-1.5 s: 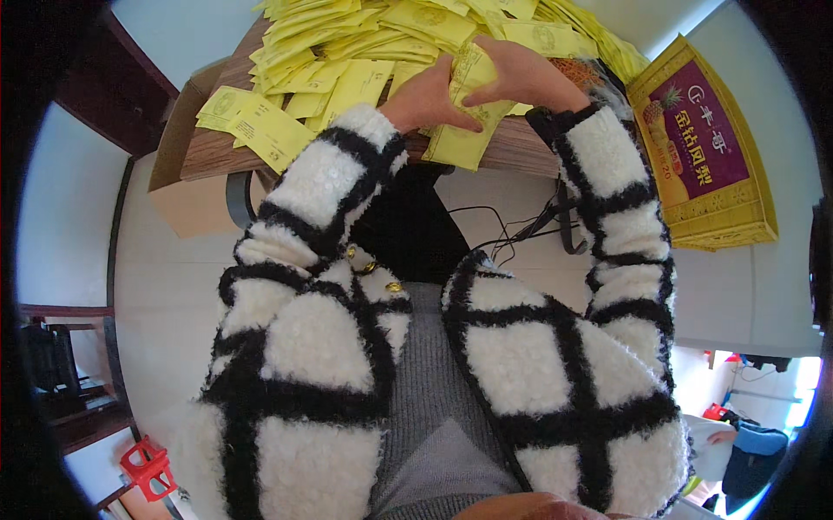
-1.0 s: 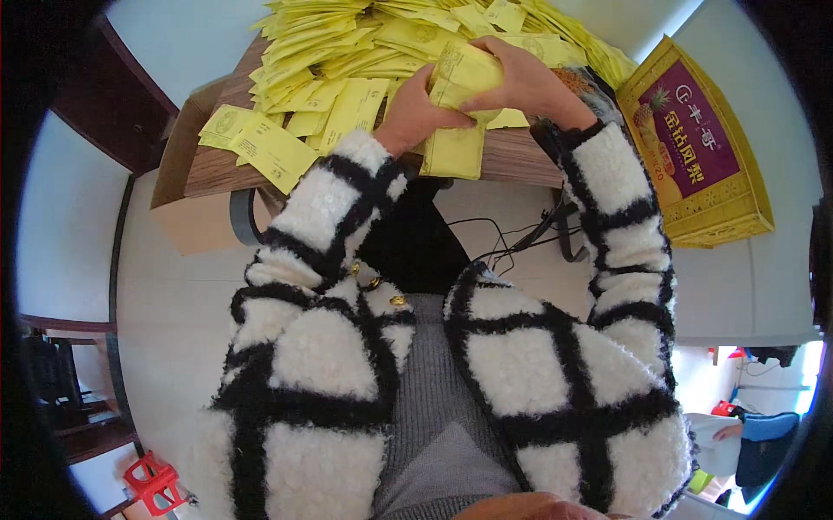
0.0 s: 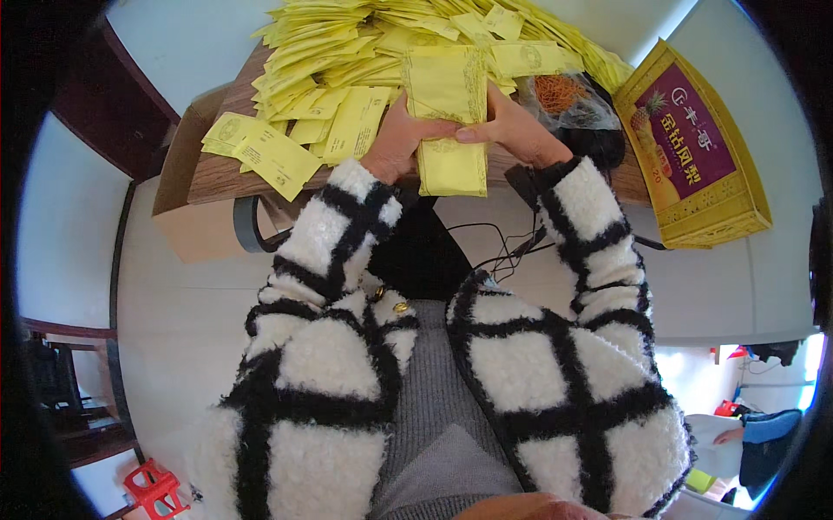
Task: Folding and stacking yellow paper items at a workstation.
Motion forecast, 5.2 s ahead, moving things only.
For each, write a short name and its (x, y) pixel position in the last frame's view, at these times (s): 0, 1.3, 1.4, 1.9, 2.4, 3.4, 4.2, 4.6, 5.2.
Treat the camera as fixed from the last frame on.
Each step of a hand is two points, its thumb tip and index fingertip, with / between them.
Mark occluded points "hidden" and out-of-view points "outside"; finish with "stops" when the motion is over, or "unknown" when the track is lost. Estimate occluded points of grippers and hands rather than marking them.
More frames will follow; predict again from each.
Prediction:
rubber-banded bundle of yellow envelopes: (449, 121) (464, 131) (463, 132) (464, 131) (461, 128) (465, 130) (477, 130) stops
left hand: (457, 124)/(450, 93) (450, 150)/(453, 98) (450, 150)/(452, 99) (455, 152)/(451, 102) (445, 152)/(435, 93) (448, 154)/(441, 105) (463, 155)/(467, 104) (463, 152)/(467, 105) (451, 159)/(466, 95)
right hand: (455, 136)/(452, 78) (499, 124)/(511, 115) (495, 120)/(505, 119) (476, 110)/(481, 108) (510, 107)/(507, 101) (505, 100)/(512, 98) (530, 108)/(498, 99) stops

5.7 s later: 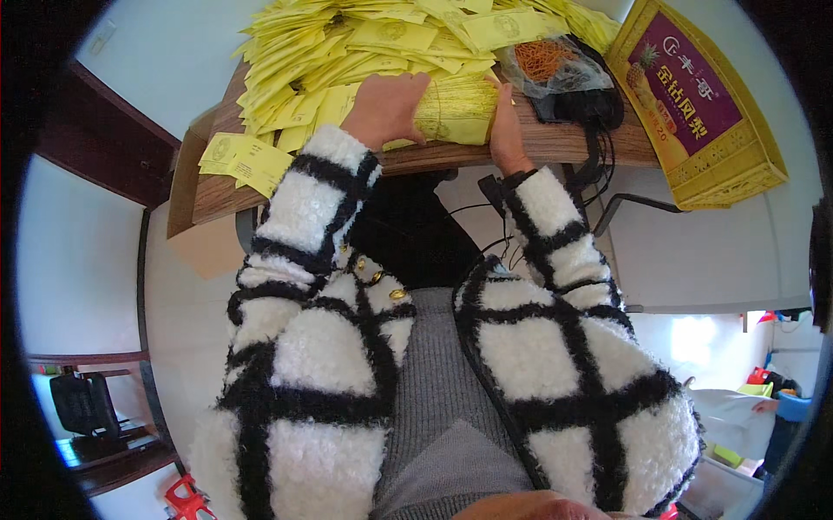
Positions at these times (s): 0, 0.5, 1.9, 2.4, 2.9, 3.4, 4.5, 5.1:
rubber-banded bundle of yellow envelopes: (445, 109) (458, 107) (416, 117) (423, 125) (425, 123) (422, 123) (455, 118) (483, 106)
left hand: (419, 137)/(418, 89) (442, 138)/(438, 91) (377, 90)/(415, 86) (406, 105)/(434, 105) (415, 113)/(435, 110) (408, 110)/(438, 111) (449, 118)/(442, 99) (455, 134)/(450, 103)
right hand: (507, 83)/(479, 76) (504, 86)/(474, 81) (470, 103)/(469, 96) (420, 122)/(456, 76) (456, 98)/(458, 84) (451, 111)/(455, 104) (470, 113)/(471, 100) (524, 94)/(482, 87)

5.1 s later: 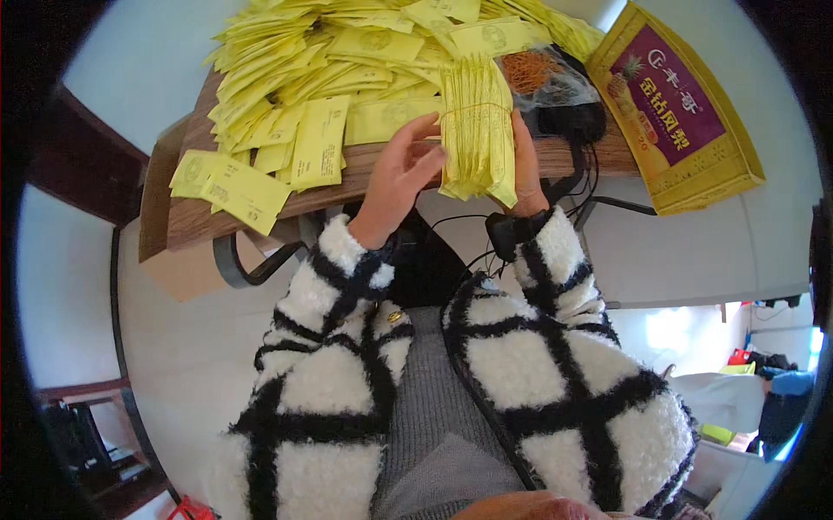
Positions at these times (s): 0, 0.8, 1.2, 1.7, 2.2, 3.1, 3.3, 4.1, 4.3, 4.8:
rubber-banded bundle of yellow envelopes: (476, 127) (465, 139) (510, 100) (604, 39) (563, 35) (558, 43) stops
left hand: (446, 155)/(437, 120) (461, 165)/(443, 100) (426, 151)/(411, 114) (425, 170)/(414, 138) (432, 182)/(414, 152) (433, 175)/(414, 149) (432, 177)/(418, 155) (275, 229)/(231, 196) (258, 257)/(217, 229) (228, 297)/(205, 288)
right hand: (511, 111)/(468, 103) (498, 123)/(455, 115) (546, 83)/(506, 82) (626, 22)/(605, 19) (575, 16)/(564, 20) (576, 53)/(570, 42) (519, 72)/(515, 69) (347, 192)/(330, 155) (349, 193)/(332, 158) (379, 181)/(363, 149)

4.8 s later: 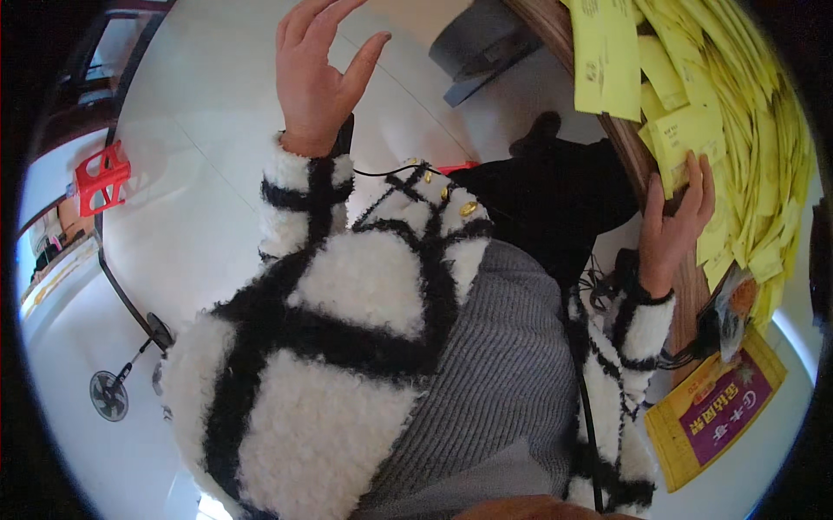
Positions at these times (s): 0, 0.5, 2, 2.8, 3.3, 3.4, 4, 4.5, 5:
yellow printed envelope: (605, 55) (605, 55) (626, 25) (702, 146) (699, 199) (692, 208) (663, 234) (644, 232) (654, 232)
yellow printed envelope: (687, 140) (687, 140) (743, 217) (733, 214) (723, 219) (721, 230) (679, 270) (659, 264) (669, 263)
left hand: (385, 33)/outside (420, 30)/outside (585, 50)/(597, 39) (669, 76)/(673, 71) (684, 156)/(690, 147) (687, 161)/(691, 149) (711, 227)/(717, 213) (683, 215)/(689, 202) (661, 230)/(671, 198)
right hand: (657, 176)/(690, 153) (661, 178)/(695, 156) (716, 234)/(714, 223) (709, 228)/(712, 219) (697, 254)/(698, 241) (698, 260)/(698, 247) (697, 260)/(695, 247) (692, 255)/(686, 242) (698, 253)/(695, 241)

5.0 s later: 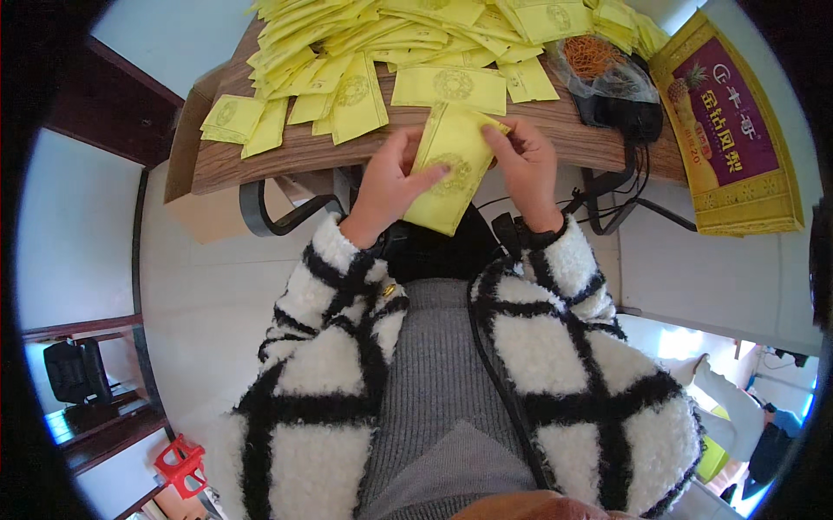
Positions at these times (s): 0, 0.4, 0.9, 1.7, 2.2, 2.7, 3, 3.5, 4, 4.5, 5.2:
yellow printed envelope: (450, 169) (389, 145) (369, 119) (465, 107) (471, 108) (468, 107) (468, 107) (468, 107) (468, 107) hidden hidden
yellow printed envelope: (454, 169) (393, 145) (373, 119) (466, 114) (473, 114) hidden hidden hidden hidden hidden hidden
yellow printed envelope: (450, 86) (452, 88) (446, 115) (474, 137) (474, 137) hidden hidden hidden hidden hidden hidden
yellow printed envelope: hidden hidden hidden hidden hidden hidden hidden (319, 82) (367, 61) (470, 89) (464, 100)
left hand: (440, 163)/(430, 141) (386, 166)/(383, 149) (359, 138)/(358, 120) (450, 108)/(455, 93) (451, 142)/(458, 81) (385, 126)/(355, 84) (375, 138)/(345, 104) (338, 105)/(331, 98) (314, 78)/(316, 74) (414, 115)/(425, 102) (408, 123)/(416, 96)
right hand: (485, 129)/(480, 128) (477, 93)/(484, 85) (475, 134)/(463, 104) (514, 108)/(524, 93) (513, 110)/(522, 95) (529, 107)/(535, 97) (532, 106)/(537, 98) (535, 107)/(540, 97) (549, 108)/(551, 98) (523, 93)/(519, 83) (529, 100)/(537, 96)

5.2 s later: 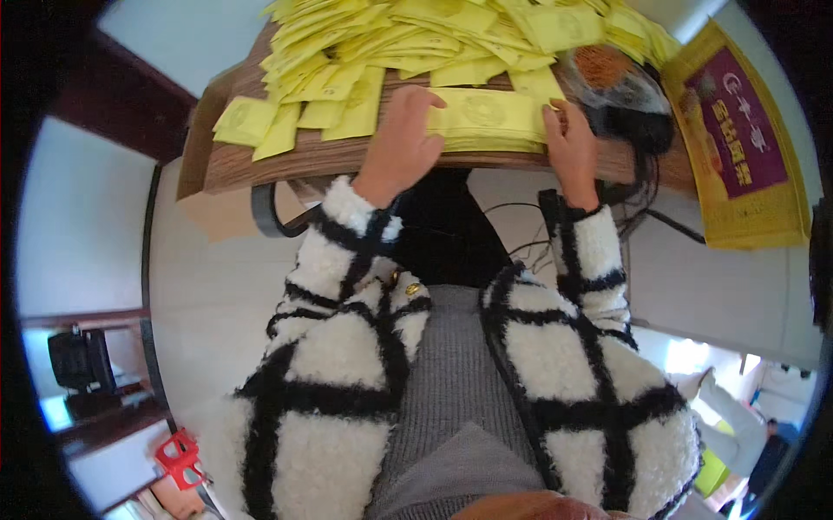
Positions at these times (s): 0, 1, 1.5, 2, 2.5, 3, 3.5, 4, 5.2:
yellow printed envelope: (357, 104) (361, 98) (363, 125) (373, 127) (350, 117) (472, 141) (482, 94) (485, 109) (486, 105)
left hand: (427, 131)/(435, 104) (392, 147)/(374, 128) (384, 171)/(367, 158) (373, 167)/(369, 142) (309, 144)/(312, 130) (399, 139)/(413, 138) (439, 97)/(431, 74) (429, 102)/(415, 90) (306, 42)/(298, 41)
right hand: (546, 111)/(553, 107) (556, 113)/(555, 110) (554, 113)/(552, 109) (559, 113)/(557, 108) (569, 114)/(563, 109) (532, 117)/(527, 100) (536, 93)/(545, 76) (545, 107)/(552, 98) (558, 109)/(558, 103)

